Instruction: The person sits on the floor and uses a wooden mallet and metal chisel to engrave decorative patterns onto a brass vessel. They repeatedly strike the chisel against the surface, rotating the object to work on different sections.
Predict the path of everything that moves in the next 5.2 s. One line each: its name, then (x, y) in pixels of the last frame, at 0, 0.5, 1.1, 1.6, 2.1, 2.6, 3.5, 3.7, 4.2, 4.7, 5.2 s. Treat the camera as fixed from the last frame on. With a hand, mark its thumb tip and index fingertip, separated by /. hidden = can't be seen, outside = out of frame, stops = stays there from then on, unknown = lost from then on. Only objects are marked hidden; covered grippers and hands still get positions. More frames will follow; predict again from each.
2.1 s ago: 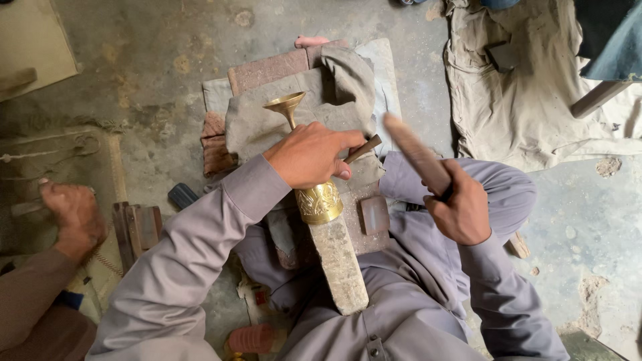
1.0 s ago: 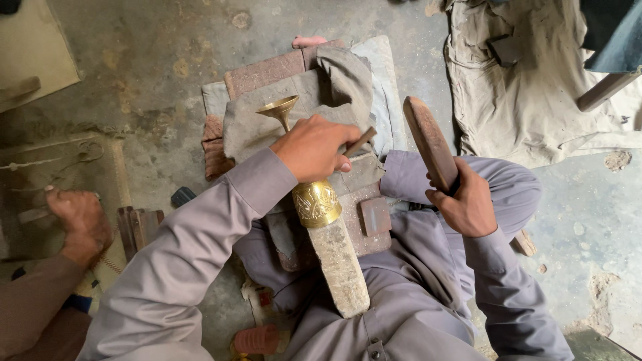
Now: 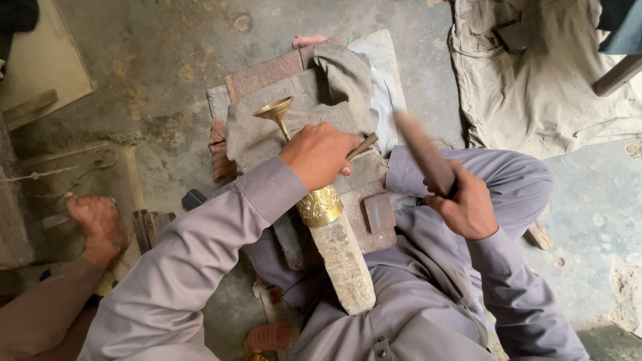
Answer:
wooden mallet stick: (426, 155) (418, 160) (433, 152) (430, 154) (436, 156) (443, 155) (516, 143) (483, 158) (492, 157) (518, 161) (557, 162)
metal chisel: (360, 147) (362, 147) (363, 147) (364, 149) (369, 153) (373, 153) (374, 155) (370, 160) (374, 163) (371, 169) (366, 171)
left hand: (350, 170)/(349, 154) (351, 171)/(347, 155) (353, 171)/(347, 157) (354, 170)/(345, 157) (351, 170)/(353, 157) (352, 169)/(351, 159) (355, 167)/(355, 157) (351, 166)/(355, 160) (353, 166)/(360, 163) (351, 170)/(367, 162) (348, 174)/(362, 165)
right hand: (429, 197)/(435, 168) (436, 197)/(438, 166) (437, 189)/(447, 163) (444, 186)/(452, 159) (446, 186)/(454, 160) (455, 187)/(462, 159) (459, 181)/(493, 153) (464, 178)/(484, 152) (464, 177)/(485, 156) (466, 176)/(493, 158) (468, 179)/(485, 169)

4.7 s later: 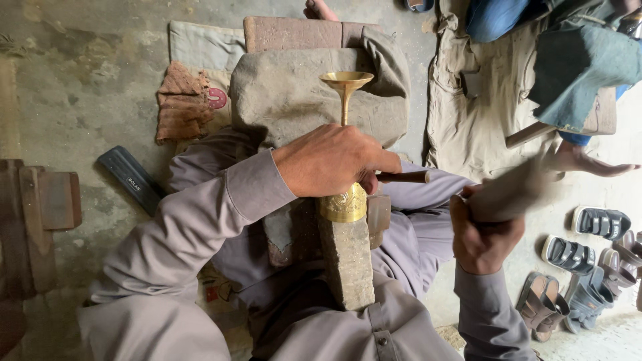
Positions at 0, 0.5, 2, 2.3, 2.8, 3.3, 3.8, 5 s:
wooden mallet stick: (512, 193) (554, 200) (495, 182) (493, 156) (446, 105) (410, 32) (362, 38) (455, 54)
metal chisel: (400, 176) (396, 178) (301, 149) (343, 132) (348, 143) (315, 131) (307, 132) (328, 132)
left hand: (374, 173)/(397, 169) (371, 176)/(392, 171) (326, 168)/(310, 153) (355, 159)/(343, 139) (357, 164)/(340, 152) (338, 154)/(320, 139) (331, 149)/(314, 144) (347, 151)/(326, 150)
right hand: (464, 197)/(486, 185) (467, 200)/(489, 194) (462, 214)/(480, 201) (466, 194)/(479, 168) (461, 106)/(458, 94) (428, 53)/(434, 13) (373, 32)/(375, 6) (495, 60)/(489, 42)

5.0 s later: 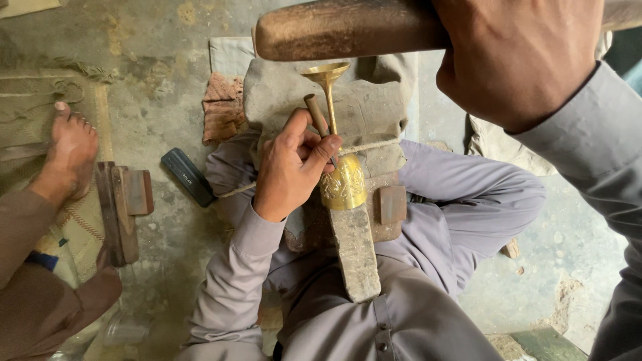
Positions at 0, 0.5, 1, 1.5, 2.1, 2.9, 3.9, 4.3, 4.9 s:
wooden mallet stick: (421, 24) (440, 79) (469, 130) (462, 151) (463, 148) (460, 98) (403, 58) (434, 80) (487, 137)
metal chisel: (319, 120) (338, 130) (368, 144) (368, 158) (296, 127) (317, 124) (320, 127) (324, 132) (368, 143)
left hand: (338, 136)/(321, 138) (353, 145)/(339, 135) (371, 166)/(364, 138) (364, 171)/(375, 145) (320, 142)/(302, 130) (339, 140)/(321, 130) (344, 143)/(322, 139) (344, 145)/(326, 144) (371, 166)/(365, 139)
right hand: (471, 21)/(454, 4) (481, 67)/(462, 54) (493, 140)/(495, 109) (494, 157)/(497, 129) (450, 141)/(460, 132) (488, 98)/(482, 76) (434, 29)/(420, 18) (460, 67)/(457, 49) (515, 151)/(523, 118)

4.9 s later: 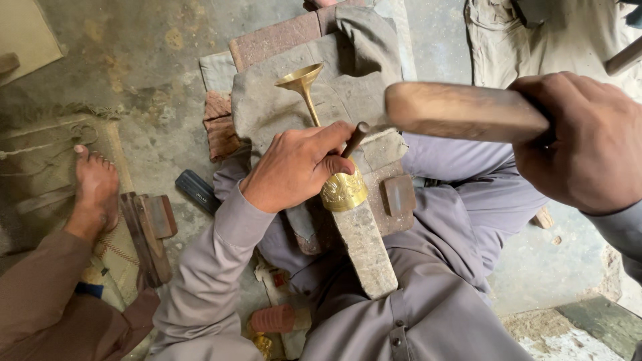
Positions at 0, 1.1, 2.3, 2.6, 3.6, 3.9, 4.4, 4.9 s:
wooden mallet stick: (481, 114) (411, 75) (355, 36) (415, 71) (457, 167) (456, 157) (473, 130) (424, 67)
metal chisel: (353, 141) (316, 141) (302, 142) (314, 137) (374, 168) (369, 175) (349, 146) (337, 141)
left hand: (359, 165)/(349, 137) (339, 154)/(320, 153) (329, 152)/(311, 153) (337, 153)/(320, 153) (357, 171)/(377, 157) (353, 173)/(371, 160) (360, 168)/(345, 141) (350, 162)/(333, 147)
right hand: (517, 125)/(519, 89) (430, 60)/(418, 44) (422, 49)/(388, 15) (452, 49)/(419, 30) (486, 177)/(487, 149) (485, 168)/(488, 143) (490, 151)/(502, 120) (456, 105)/(453, 66)

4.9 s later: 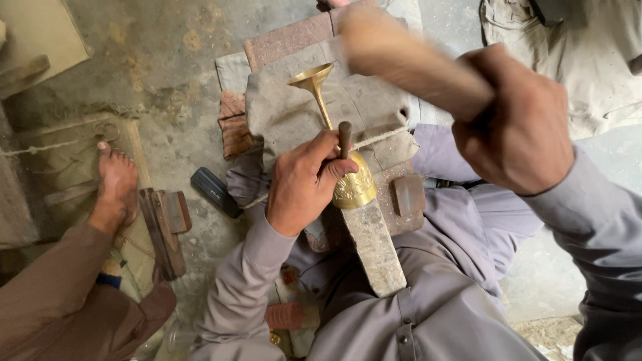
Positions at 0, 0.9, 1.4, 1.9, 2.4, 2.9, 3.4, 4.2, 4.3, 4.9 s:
wooden mallet stick: (431, 70) (429, 93) (445, 100) (479, 115) (451, 81) (462, 91) (456, 151) (424, 141) (428, 137) (413, 151)
metal chisel: (345, 142) (327, 151) (345, 153) (342, 150) (318, 152) (361, 143) (385, 151) (272, 215) (274, 216) (277, 211)
engraved brass goblet: (352, 180) (352, 180) (352, 180) (352, 180) (352, 180) (352, 180) (352, 180) (313, 180) (321, 176) (325, 172)
left hand: (357, 162)/(341, 148) (348, 163)/(331, 160) (362, 167)/(338, 158) (360, 161)/(345, 147) (345, 159)/(327, 160) (375, 159)/(356, 138) (367, 169)/(373, 146) (292, 224)/(281, 214) (293, 223)/(282, 213) (296, 219)/(285, 209)
right hand: (463, 108)/(460, 69) (458, 81)/(444, 54) (486, 98)/(468, 77) (514, 122)/(499, 90) (510, 89)/(497, 49) (497, 88)/(476, 72) (477, 168)/(479, 144) (414, 142)/(390, 129) (412, 132)/(404, 123) (422, 151)/(400, 139)

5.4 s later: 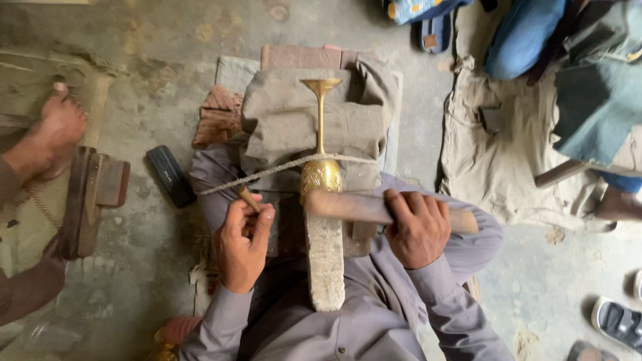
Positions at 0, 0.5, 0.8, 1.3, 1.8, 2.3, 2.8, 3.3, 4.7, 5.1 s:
wooden mallet stick: (389, 212) (421, 197) (447, 184) (445, 75) (432, 104) (443, 124) (456, 148) (430, 166) (418, 95) (418, 90)
metal chisel: (252, 201) (288, 154) (344, 132) (352, 131) (357, 136) (365, 143) (378, 148) (378, 153) (351, 131) (351, 132)
engraved brass goblet: (321, 174) (328, 194) stops
left hand: (269, 210)/(260, 200) (313, 169)/(296, 155) (355, 153)/(338, 136) (358, 152)/(347, 128) (360, 160)/(351, 134) (361, 167)/(360, 144) (369, 171)/(371, 148) (364, 174)/(375, 155) (356, 156)/(340, 137) (359, 149)/(347, 133)
right hand: (399, 213)/(390, 189) (416, 228)/(429, 204) (428, 218)/(442, 196) (437, 127)/(457, 92) (446, 140)/(450, 112) (439, 165)/(446, 136) (437, 178)/(449, 163) (435, 195)/(446, 172) (454, 115)/(447, 101) (452, 112)/(452, 97)

